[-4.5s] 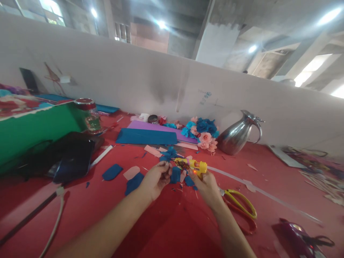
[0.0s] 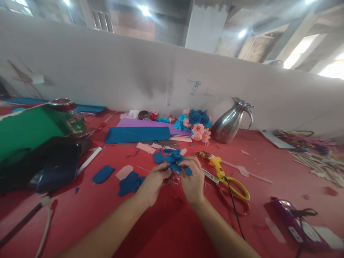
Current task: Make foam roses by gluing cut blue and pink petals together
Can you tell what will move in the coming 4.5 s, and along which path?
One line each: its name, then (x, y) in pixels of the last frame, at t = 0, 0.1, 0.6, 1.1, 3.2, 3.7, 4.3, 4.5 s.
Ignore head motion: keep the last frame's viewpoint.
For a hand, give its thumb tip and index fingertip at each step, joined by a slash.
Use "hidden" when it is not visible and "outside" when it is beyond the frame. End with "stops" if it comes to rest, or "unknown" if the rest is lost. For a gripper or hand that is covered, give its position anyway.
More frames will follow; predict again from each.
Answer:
left hand: (176, 171)/(173, 173) (176, 171)/(173, 173) (177, 171)/(174, 174) (175, 168)/(170, 174) (175, 169)/(177, 167) (177, 168)/(181, 166) (176, 167)/(177, 165) (174, 164)/(174, 160)

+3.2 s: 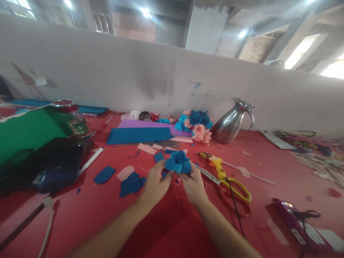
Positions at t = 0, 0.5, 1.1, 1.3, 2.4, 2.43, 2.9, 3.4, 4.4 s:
blue foam rose: (178, 162) (178, 162) (175, 161) (171, 158) (175, 162) (176, 162) (176, 163) (179, 164) (177, 162)
left hand: (176, 170)/(178, 167) (177, 169)/(182, 167) (177, 168)/(178, 166) (175, 164)/(175, 160) (175, 169)/(176, 169) stops

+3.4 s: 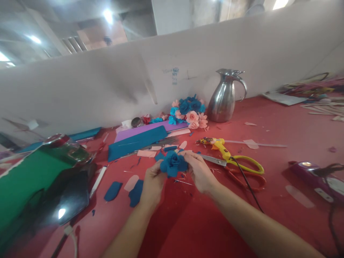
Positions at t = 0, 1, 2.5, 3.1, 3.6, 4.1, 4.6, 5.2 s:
blue foam rose: (173, 163) (171, 161) (169, 160) (169, 159) (169, 159) (169, 159) (167, 157) (170, 159)
right hand: (180, 155)/(180, 160) (182, 149)/(179, 160) (182, 152)/(178, 161) (181, 152)/(179, 161) (181, 152)/(179, 161) (181, 153)/(179, 161) (185, 153)/(182, 156) (174, 163)/(174, 163)

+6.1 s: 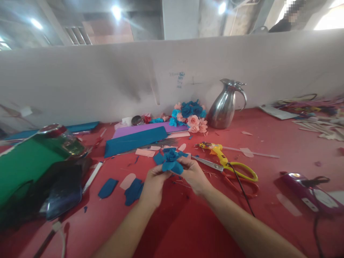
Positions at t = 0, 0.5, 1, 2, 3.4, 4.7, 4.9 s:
yellow hot glue gun: (217, 149) (217, 149) (217, 149) (216, 142) (186, 155) stops
blue foam rose: (173, 161) (171, 160) (175, 162) (166, 154) (162, 157) stops
left hand: (175, 169)/(175, 166) (174, 171)/(171, 166) (175, 168)/(174, 165) (165, 164)/(163, 163) (163, 164)/(161, 166) stops
right hand: (171, 170)/(172, 167) (176, 167)/(178, 161) (181, 155)/(179, 161) (217, 150)/(217, 151) (183, 163)/(185, 164) (184, 164)/(193, 169) (184, 164)/(194, 169)

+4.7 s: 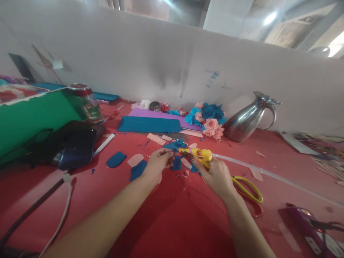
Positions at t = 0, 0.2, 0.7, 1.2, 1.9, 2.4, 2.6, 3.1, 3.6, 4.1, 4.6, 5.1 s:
yellow hot glue gun: (200, 154) (201, 154) (204, 153) (237, 155) (242, 159) stops
blue foam rose: (175, 146) (176, 146) (176, 145) (181, 141) (190, 148) (193, 150) (192, 152) (189, 160) (187, 155) (186, 151) (189, 146) (193, 150)
left hand: (174, 154)/(172, 154) (174, 153)/(172, 154) (173, 152)/(171, 154) (176, 151)/(173, 151) (187, 157)/(181, 159) (190, 159)/(187, 159) (190, 160)/(189, 158) (190, 164)/(189, 159) (186, 160)/(186, 153) (185, 157)/(183, 154) (186, 157)/(180, 156) (190, 161)/(189, 158)
right hand: (195, 160)/(202, 169) (196, 160)/(203, 169) (200, 158)/(205, 165) (234, 156)/(239, 161) (190, 156)/(185, 159) (189, 156)/(186, 155) (187, 157)/(185, 158) (185, 164)/(187, 168) (202, 153)/(195, 153) (202, 150)/(194, 151) (189, 157)/(188, 156) (190, 156)/(188, 157)

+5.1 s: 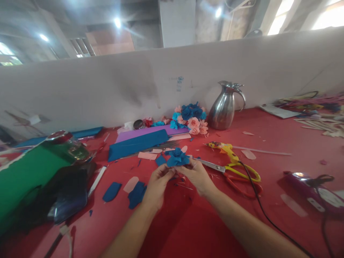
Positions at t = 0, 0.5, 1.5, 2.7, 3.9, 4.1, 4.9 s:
blue foam rose: (177, 158) (176, 161) (179, 157) (175, 167) (175, 166) (170, 162) (168, 163)
left hand: (178, 170)/(177, 166) (177, 170)/(177, 166) (176, 168)/(177, 167) (174, 171)/(174, 170) (175, 171)/(174, 168) (171, 168)/(169, 166) (169, 166)/(167, 167)
right hand: (174, 166)/(175, 166) (173, 169)/(175, 167) (179, 165)/(181, 163) (185, 155)/(182, 164) (184, 158)/(184, 159) (185, 158)/(184, 157) (179, 165)/(179, 170)

